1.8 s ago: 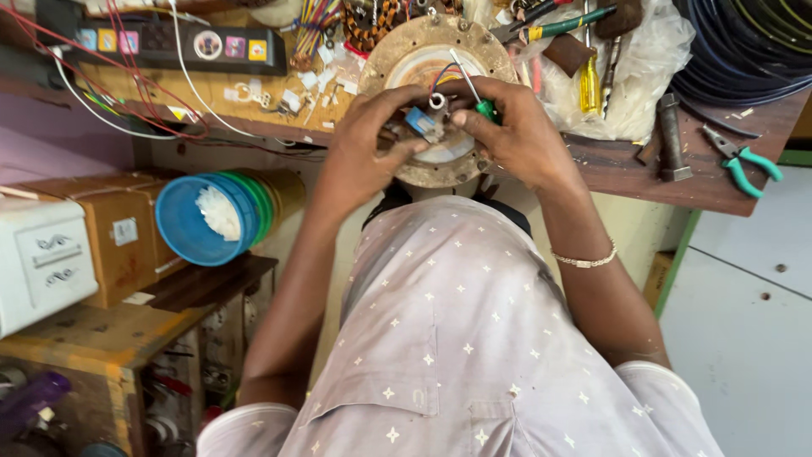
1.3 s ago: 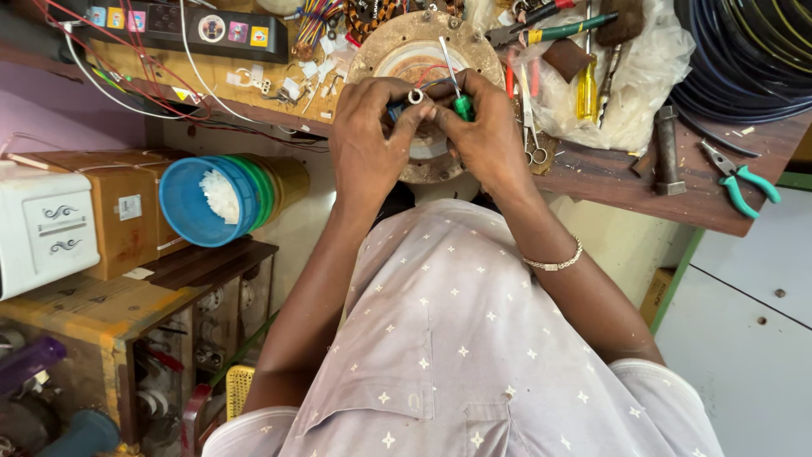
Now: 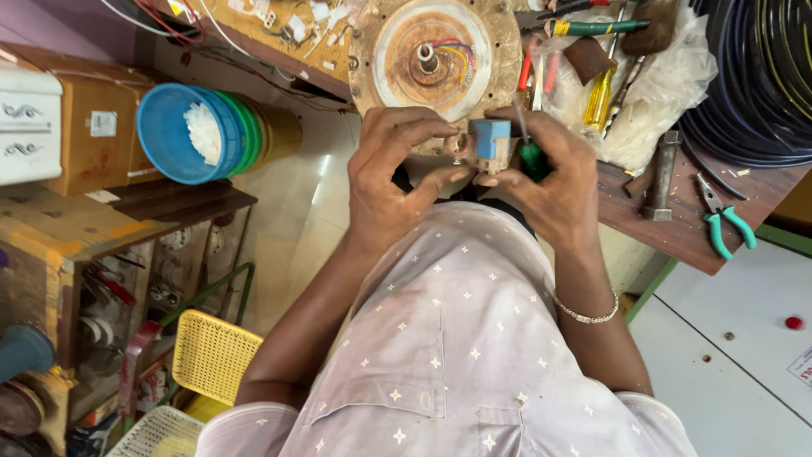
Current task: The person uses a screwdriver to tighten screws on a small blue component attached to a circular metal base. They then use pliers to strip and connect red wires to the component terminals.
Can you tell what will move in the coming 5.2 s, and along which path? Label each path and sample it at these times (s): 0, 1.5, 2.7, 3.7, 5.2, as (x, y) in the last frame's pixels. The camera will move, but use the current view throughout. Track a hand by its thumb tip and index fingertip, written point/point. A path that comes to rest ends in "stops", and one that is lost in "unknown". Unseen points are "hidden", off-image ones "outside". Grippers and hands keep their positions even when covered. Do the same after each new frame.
green-handled screwdriver: (527, 141) (499, 60) (495, 75) (512, 68) (503, 94)
small blue component with metal bracket: (490, 142) (472, 60) (468, 65) (470, 61) (431, 25)
left hand: (451, 170)/(444, 128) (449, 94)/(428, 78) (441, 96)/(422, 71) (443, 92)/(436, 41) (426, 74)/(409, 61)
right hand: (476, 178)/(499, 110) (484, 94)/(478, 11) (469, 97)/(489, 36) (468, 94)/(484, 42) (502, 108)/(517, 88)

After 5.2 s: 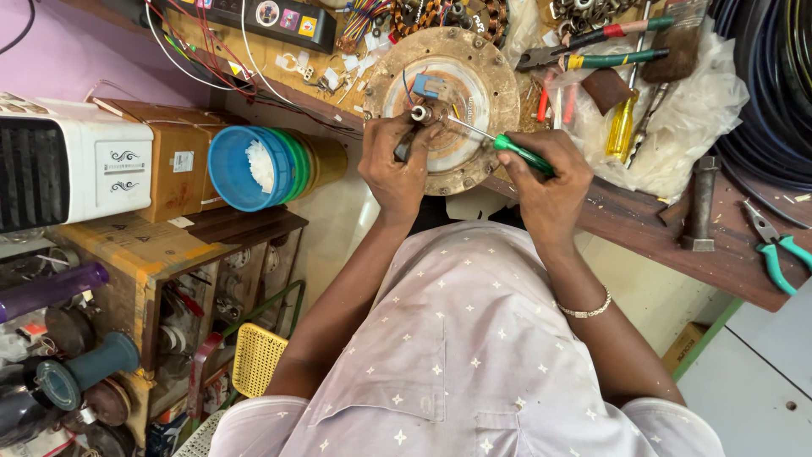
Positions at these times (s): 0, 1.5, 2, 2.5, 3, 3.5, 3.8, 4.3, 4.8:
green-handled screwdriver: (500, 141) (515, 112) (524, 120) (527, 121) (528, 124) (525, 127) (523, 128) (525, 132) (528, 137)
small blue component with metal bracket: (429, 88) (433, 92) (451, 97) (447, 99) (449, 106) (447, 107) (446, 106) (450, 107) (457, 113)
left hand: (429, 128)/(412, 120) (435, 128)/(416, 129) (443, 154)/(463, 55) (453, 141)/(450, 83) (453, 146)/(462, 77) (456, 140)/(457, 82) (456, 141)/(457, 82) (458, 141)/(459, 83) (464, 146)/(461, 88)
right hand: (501, 154)/(513, 135) (512, 104)/(554, 63) (528, 127)/(566, 87) (536, 124)/(577, 93) (537, 128)/(579, 92) (535, 134)/(589, 87) (532, 126)/(575, 103) (525, 133)/(578, 106) (530, 134)/(588, 93)

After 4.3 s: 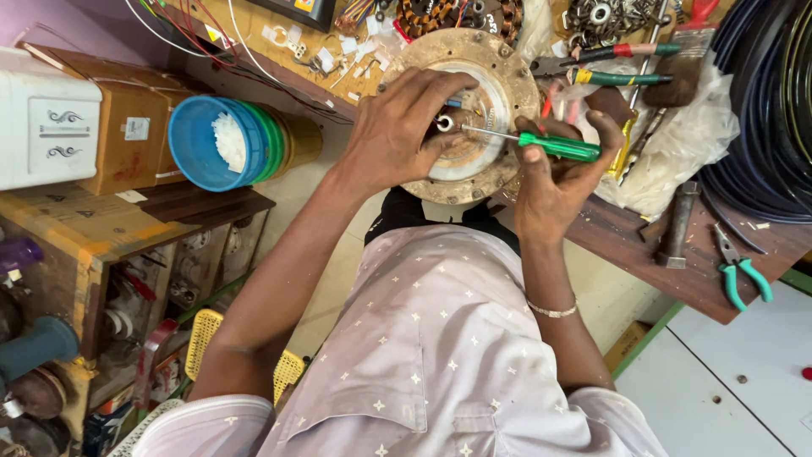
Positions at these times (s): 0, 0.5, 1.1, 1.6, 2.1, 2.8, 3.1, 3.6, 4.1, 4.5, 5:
green-handled screwdriver: (529, 140) (530, 143) (533, 139) (536, 143) (589, 171) (558, 221) (595, 188) (615, 209) (615, 199) (587, 202) (605, 187)
small blue component with metal bracket: (453, 103) (451, 113) (453, 115) (452, 125) (410, 99) stops
short red motor wire: hidden hidden hidden hidden (421, 145) (395, 109) (368, 88) (408, 80) (398, 86) (390, 113) (396, 130)
left hand: (458, 141)/(468, 80) (465, 146)/(469, 86) (468, 147)/(469, 86) (462, 165)/(476, 85) (380, 171)/(387, 158) (381, 106)/(374, 95) (347, 57)/(340, 39) (395, 61)/(394, 62) (379, 82)/(382, 75) (368, 106)/(366, 101) (375, 147)/(370, 146)
right hand: (530, 141)/(586, 118) (533, 142)/(596, 104) (529, 142)/(608, 102) (550, 143)/(598, 110) (655, 166)/(632, 140) (614, 176)/(582, 169) (619, 204)/(610, 186) (632, 231)/(601, 205) (632, 225)/(591, 209) (574, 213)/(549, 203) (579, 206)/(571, 183)

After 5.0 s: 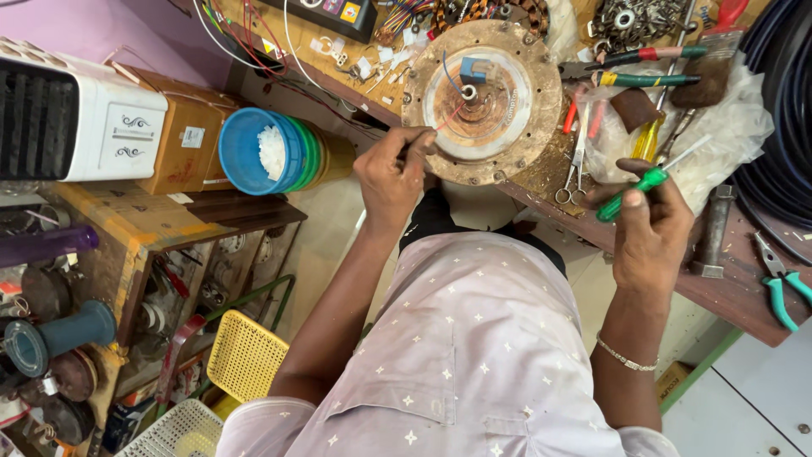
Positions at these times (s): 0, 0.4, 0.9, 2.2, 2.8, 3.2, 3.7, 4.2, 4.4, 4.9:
green-handled screwdriver: (653, 176) (524, 176) (522, 145) (517, 150) (516, 152) (525, 150) (544, 116) stops
small blue component with metal bracket: (475, 69) (475, 69) (475, 69) (475, 69) (475, 69) (475, 69) (469, 86) (503, 75) stops
short red motor wire: (449, 117) (464, 119) (477, 122) (471, 127) (471, 126) (476, 121) (494, 110) (505, 100) stops
left hand: (430, 132)/(424, 132) (450, 135)/(433, 147) (390, 121)/(405, 137) (477, 142)/(469, 118) (475, 134)/(464, 137) (475, 127)/(474, 123) (470, 101)/(454, 61) (479, 91)/(488, 59) stops
right hand: (627, 194)/(618, 175) (488, 160)/(483, 136) (476, 134)/(481, 124) (475, 138)/(481, 130) (472, 139)/(477, 130) (477, 135)/(487, 124) (510, 103)/(510, 94) (520, 105)/(520, 96) (521, 106)/(518, 98) (520, 99)/(519, 92)

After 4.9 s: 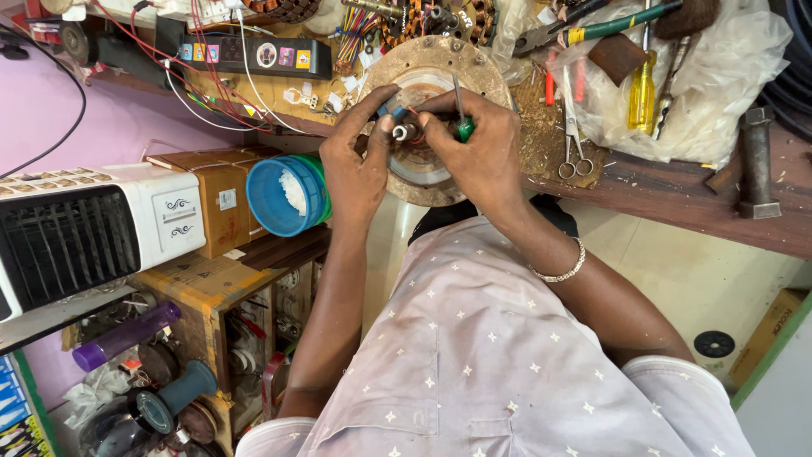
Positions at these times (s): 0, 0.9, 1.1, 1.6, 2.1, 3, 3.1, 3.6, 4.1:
green-handled screwdriver: (462, 121) (579, 104) (587, 131) (625, 109) (575, 93) (518, 87) (516, 93) (520, 99) (505, 88)
small blue component with metal bracket: (396, 108) (358, 120) (370, 118) (388, 122) (431, 111) (482, 101) (482, 101) (473, 104) (455, 106)
left hand: (388, 120)/(389, 87) (427, 133)/(399, 91) (426, 135)/(403, 96) (427, 135)/(408, 98) (431, 138)/(419, 94) (430, 138)/(416, 95) (430, 138)/(414, 95) (428, 144)/(414, 99) (423, 141)/(410, 100)
right hand: (427, 117)/(427, 109) (570, 135)/(633, 62) (572, 172)/(605, 102) (593, 108)/(631, 83) (573, 96)/(663, 30) (507, 86)/(555, 63) (498, 87)/(551, 67) (507, 110)/(549, 60) (488, 99)/(545, 33)

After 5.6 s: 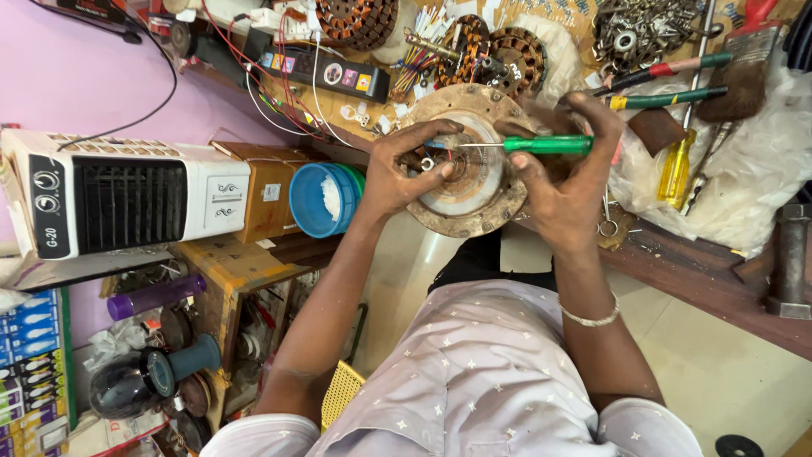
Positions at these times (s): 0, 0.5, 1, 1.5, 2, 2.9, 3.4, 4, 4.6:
green-handled screwdriver: (518, 145) (517, 148) (586, 141) (585, 180) (595, 183) (606, 181) (607, 182) (628, 192) (656, 211)
small blue component with metal bracket: (440, 142) (439, 143) (431, 134) (435, 134) (432, 134) (427, 137) (427, 135) (403, 140) (403, 140)
circular metal fan motor base: (464, 160) (461, 160) (456, 154) (452, 155) (453, 153) (449, 154) (448, 154) (433, 158) (433, 158)
short red motor wire: (448, 156) (446, 156) (446, 157) (447, 157) (443, 155) (440, 158) (440, 156) (418, 162) (418, 162)
left hand: (451, 169)/(450, 129) (447, 170)/(449, 128) (438, 190)/(441, 114) (447, 178)/(441, 105) (442, 179)/(441, 111) (445, 176)/(436, 124) (443, 175)/(435, 122) (388, 160)/(366, 102) (411, 152)/(414, 144)
right hand: (512, 154)/(571, 108) (505, 156)/(576, 108) (604, 141)/(642, 99) (603, 177)/(610, 156) (615, 182)/(621, 161) (628, 176)/(636, 156) (630, 180)/(640, 157) (652, 191)/(662, 169) (701, 209)/(704, 183)

